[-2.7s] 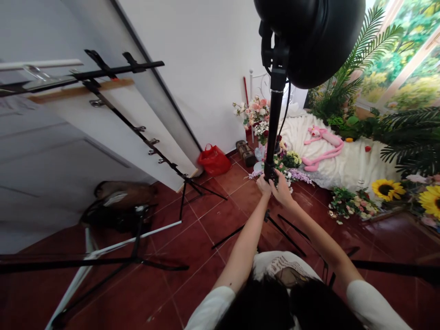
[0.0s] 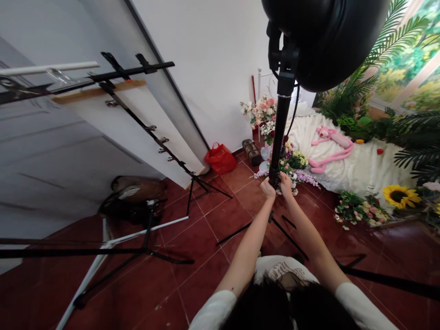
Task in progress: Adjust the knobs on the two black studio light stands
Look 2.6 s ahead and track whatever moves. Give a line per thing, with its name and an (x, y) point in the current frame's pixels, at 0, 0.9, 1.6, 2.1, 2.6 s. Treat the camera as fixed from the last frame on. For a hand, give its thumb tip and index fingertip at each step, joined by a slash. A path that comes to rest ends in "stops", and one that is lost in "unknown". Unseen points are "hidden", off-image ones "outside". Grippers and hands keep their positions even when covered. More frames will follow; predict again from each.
right hand: (281, 172)/(281, 179) (327, 215)/(323, 213) (410, 279)/(406, 275) outside outside

